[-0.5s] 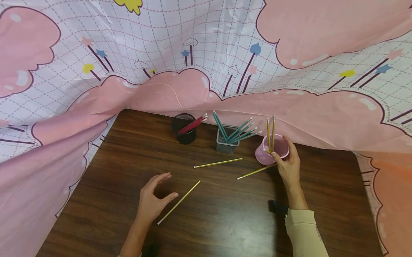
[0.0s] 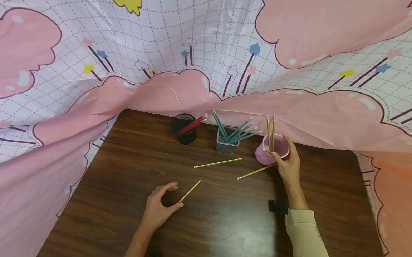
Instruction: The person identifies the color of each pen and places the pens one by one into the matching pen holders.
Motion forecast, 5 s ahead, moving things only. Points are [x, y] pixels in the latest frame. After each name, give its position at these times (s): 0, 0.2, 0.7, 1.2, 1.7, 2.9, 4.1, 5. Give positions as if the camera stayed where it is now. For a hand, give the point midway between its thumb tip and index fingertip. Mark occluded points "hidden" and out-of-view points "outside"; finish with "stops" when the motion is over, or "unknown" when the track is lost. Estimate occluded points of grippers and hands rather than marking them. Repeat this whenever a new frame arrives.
yellow pencil: [180, 201] [180, 201] [181, 201] [183, 195] [188, 184] [211, 151] [230, 134] [249, 130]
left hand: [184, 193] [186, 195] [187, 198] [186, 196] [188, 184] [207, 154] [226, 137] [243, 128]

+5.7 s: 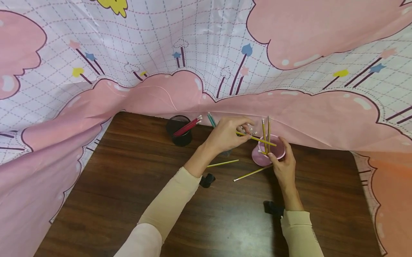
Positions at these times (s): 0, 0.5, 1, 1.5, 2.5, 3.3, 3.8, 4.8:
left hand: [255, 131] [259, 131] [259, 129] [249, 129] [219, 145] [206, 161] [204, 167] [200, 158]

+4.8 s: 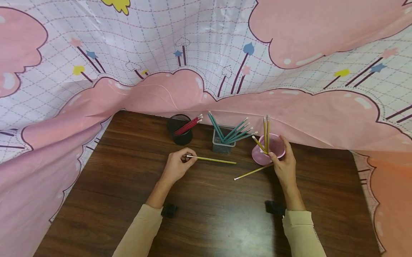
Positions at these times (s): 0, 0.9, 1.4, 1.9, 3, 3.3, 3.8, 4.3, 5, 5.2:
yellow pencil: [212, 159] [226, 141] [243, 136] [253, 131] [273, 151] stops
left hand: [200, 157] [210, 137] [227, 130] [240, 125] [255, 128] [253, 134] [258, 155] [261, 158] [269, 146] [273, 146]
right hand: [276, 144] [276, 144] [276, 145] [276, 144] [275, 144] [277, 143] [282, 147] [285, 151] [282, 160] [281, 162]

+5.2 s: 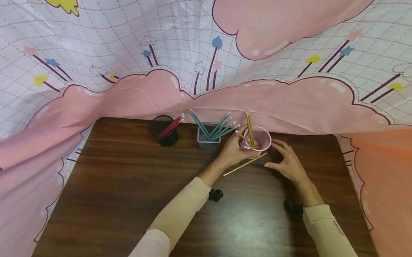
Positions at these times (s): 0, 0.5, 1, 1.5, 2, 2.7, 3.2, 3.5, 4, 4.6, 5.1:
yellow pencil: [245, 164] [245, 164] [243, 166] [250, 161] [254, 162] [265, 159] [271, 145] [272, 143] [273, 139] stops
pink pen holder: [256, 141] [255, 142] [255, 142] [251, 141] [248, 140] [246, 139] [246, 140] [247, 140] stops
right hand: [267, 154] [264, 158] [267, 161] [272, 161] [278, 162] [292, 162] [298, 152] [300, 145] [303, 135] [292, 127] [295, 126]

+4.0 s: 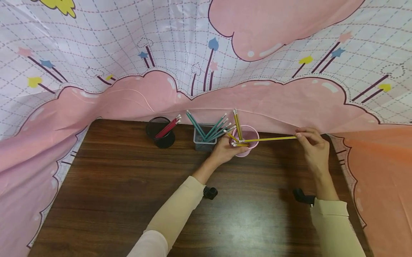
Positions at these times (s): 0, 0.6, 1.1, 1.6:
left hand: [249, 140] [250, 139] [248, 138] [239, 148]
right hand: [298, 134] [287, 127] [290, 125] [291, 138]

